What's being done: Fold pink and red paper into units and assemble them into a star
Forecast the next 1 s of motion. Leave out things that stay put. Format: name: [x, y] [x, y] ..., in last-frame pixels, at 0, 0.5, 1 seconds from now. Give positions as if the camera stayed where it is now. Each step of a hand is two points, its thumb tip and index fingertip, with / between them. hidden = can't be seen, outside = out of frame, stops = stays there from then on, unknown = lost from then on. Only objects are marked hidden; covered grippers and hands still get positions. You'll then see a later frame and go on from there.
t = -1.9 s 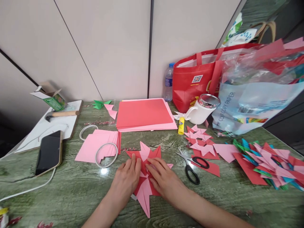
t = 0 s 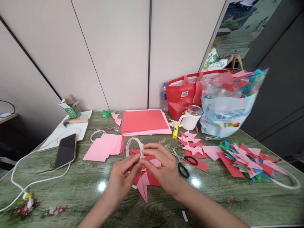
left hand: [141, 164]/[145, 157] [146, 170]/[146, 165] [141, 169]/[149, 164]
right hand: [144, 158]/[142, 156] [145, 156]/[148, 143] [144, 159]/[146, 146]

